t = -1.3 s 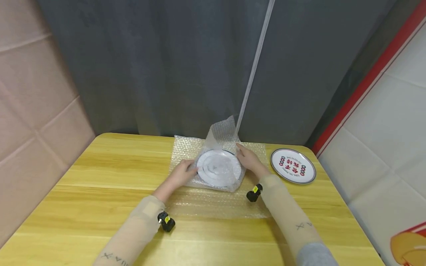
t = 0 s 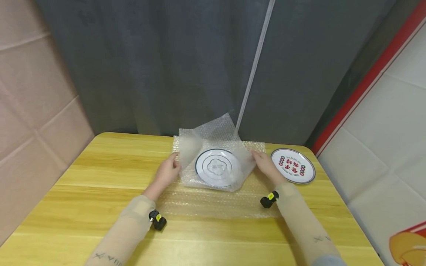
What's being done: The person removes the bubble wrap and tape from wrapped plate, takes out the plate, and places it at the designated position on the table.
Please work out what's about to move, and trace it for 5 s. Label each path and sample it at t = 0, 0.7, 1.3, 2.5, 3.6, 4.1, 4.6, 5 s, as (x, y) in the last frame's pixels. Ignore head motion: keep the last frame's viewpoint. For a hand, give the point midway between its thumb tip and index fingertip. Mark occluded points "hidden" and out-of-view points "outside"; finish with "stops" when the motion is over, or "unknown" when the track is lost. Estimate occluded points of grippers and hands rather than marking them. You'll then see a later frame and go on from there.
clear bubble wrap sheet: (216, 157) (215, 157) (215, 158) (216, 161) (218, 172) stops
left hand: (178, 159) (173, 156) (180, 168) (184, 177) (186, 186) (187, 190) (189, 184) (189, 184)
right hand: (253, 153) (257, 160) (260, 172) (258, 177) (257, 188) (256, 188) (255, 183) (250, 174)

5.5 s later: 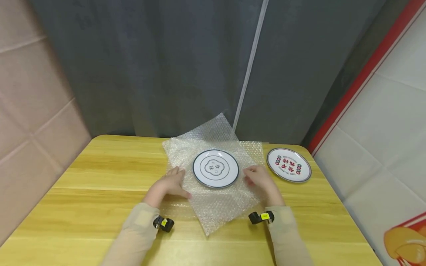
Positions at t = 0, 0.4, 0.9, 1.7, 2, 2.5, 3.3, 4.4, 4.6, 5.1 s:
white plate with blue rim and flower outline: (215, 168) (215, 168) (215, 168) (215, 168) (215, 169) (216, 169) (219, 164) (240, 157) (243, 157) (251, 157)
right hand: (245, 174) (242, 174) (239, 173) (233, 176) (234, 175) (234, 175) (237, 173) (256, 169) (260, 168) (268, 168)

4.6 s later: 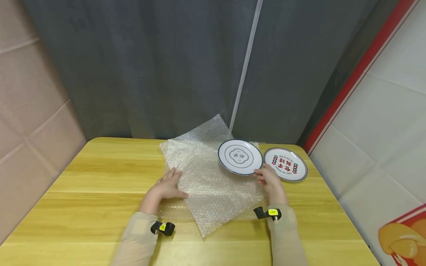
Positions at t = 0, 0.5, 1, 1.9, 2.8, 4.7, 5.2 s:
white plate with blue rim and flower outline: (240, 157) (248, 157) (255, 157) (269, 158) (277, 160) (286, 163) (287, 163)
right hand: (257, 168) (265, 168) (272, 169) (286, 172) (288, 175) (301, 178) (304, 179)

